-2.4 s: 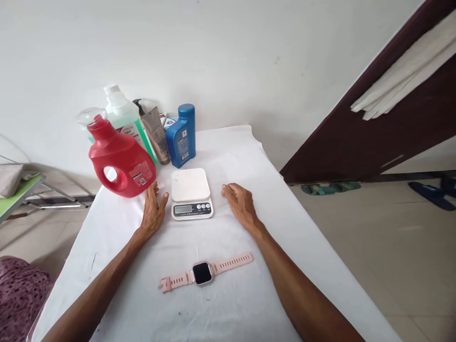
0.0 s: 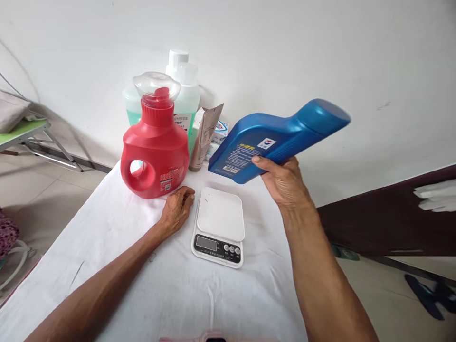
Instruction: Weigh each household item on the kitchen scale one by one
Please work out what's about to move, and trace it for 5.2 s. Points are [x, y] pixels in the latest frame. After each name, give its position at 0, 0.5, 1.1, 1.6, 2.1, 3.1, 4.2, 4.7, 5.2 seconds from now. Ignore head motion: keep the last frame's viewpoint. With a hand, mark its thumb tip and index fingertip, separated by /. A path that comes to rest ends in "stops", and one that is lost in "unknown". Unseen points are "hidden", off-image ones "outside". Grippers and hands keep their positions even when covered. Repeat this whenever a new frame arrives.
blue plastic bottle: [265, 145] [266, 189] [250, 197] [247, 195] [247, 195] [247, 195] [308, 153] [277, 138] [279, 139]
right hand: [248, 158]/[254, 141] [250, 205]/[256, 185] [244, 209]/[245, 191] [280, 219]/[260, 218] [275, 219]/[257, 223] [264, 230]/[273, 196] [287, 164]/[299, 162] [269, 145]/[283, 139] [251, 147]/[282, 136]

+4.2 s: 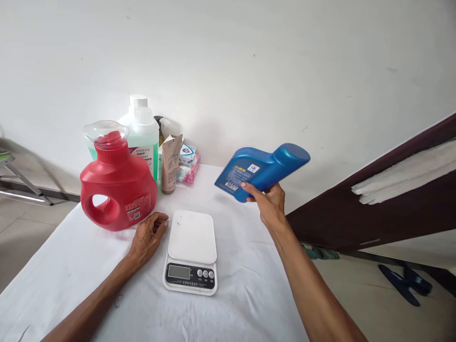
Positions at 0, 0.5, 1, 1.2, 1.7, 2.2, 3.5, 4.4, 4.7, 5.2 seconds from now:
blue plastic bottle: [255, 172] [238, 158] stops
beige squeeze tube: [170, 163] [170, 163] [170, 163] [170, 163] [171, 164] [197, 198] [209, 197] stops
right hand: [240, 183]/[252, 179] [231, 164]/[242, 159] [215, 168]/[238, 157] [175, 172]/[194, 153] [155, 168]/[171, 163] [179, 200]/[197, 186] [232, 226]/[221, 231] [223, 229]/[220, 234] [222, 229]/[219, 234] [224, 228]/[224, 228]

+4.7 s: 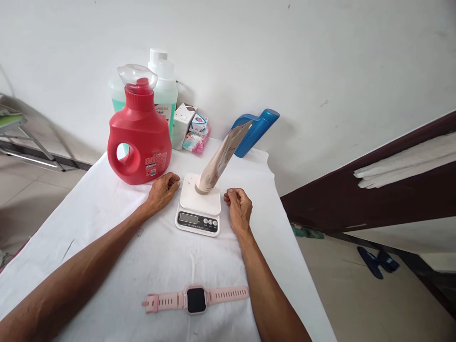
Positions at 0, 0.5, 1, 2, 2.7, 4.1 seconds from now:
beige squeeze tube: [222, 159] [222, 159] [220, 160] [271, 136] [267, 131] [263, 133]
right hand: [229, 189]/[226, 194] [233, 185]/[231, 188] [197, 176]/[213, 171] [254, 146]/[265, 145] [247, 147]/[258, 142] [197, 136]/[212, 127]

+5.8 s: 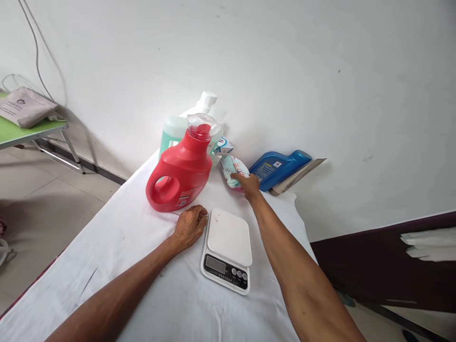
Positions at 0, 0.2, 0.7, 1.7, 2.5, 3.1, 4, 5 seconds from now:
pink and teal wet wipes pack: [238, 177] [245, 184] [240, 229] [237, 230] [237, 230] [237, 230] [235, 228] [279, 199]

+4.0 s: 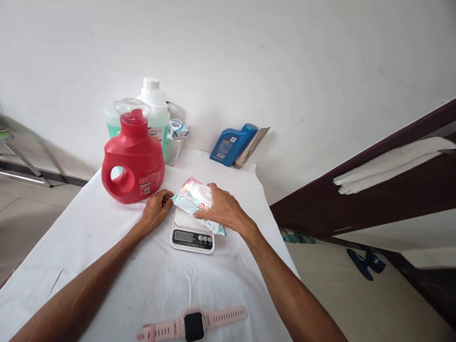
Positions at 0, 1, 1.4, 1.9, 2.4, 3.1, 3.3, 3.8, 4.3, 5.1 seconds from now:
pink and teal wet wipes pack: [199, 203] [239, 171] stops
white and blue soap box: [179, 128] [179, 128] [179, 128] [180, 133] [197, 201] [194, 207] stops
right hand: [195, 216]/[202, 191] [238, 176]/[240, 162] [209, 150]/[213, 146] [175, 139]/[183, 131] [199, 208]/[204, 191] [228, 203]/[225, 206] [223, 207]/[221, 209] [221, 209]/[220, 209] [221, 210]/[220, 209] [204, 210]/[211, 193]

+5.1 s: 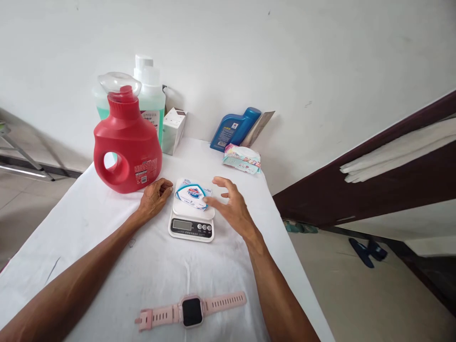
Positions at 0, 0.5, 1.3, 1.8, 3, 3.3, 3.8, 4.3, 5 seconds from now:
white and blue soap box: [193, 195] [195, 189] [247, 146] [251, 145] stops
red detergent jug: [128, 148] [128, 148] [128, 148] [128, 148] [117, 167] [113, 158] [204, 158] [202, 161] [201, 163]
left hand: [171, 188]/[171, 189] [172, 186]/[172, 187] [173, 185]/[173, 187] [171, 188]/[173, 187] [117, 165]/[98, 189] [116, 168]/[77, 199] [229, 167]/[179, 180] [226, 163]/[185, 175] [150, 150]/[153, 171]
right hand: [203, 197]/[210, 181] [191, 195]/[191, 180] [242, 152]/[243, 139] [191, 160]/[192, 144] [234, 205]/[229, 214] stops

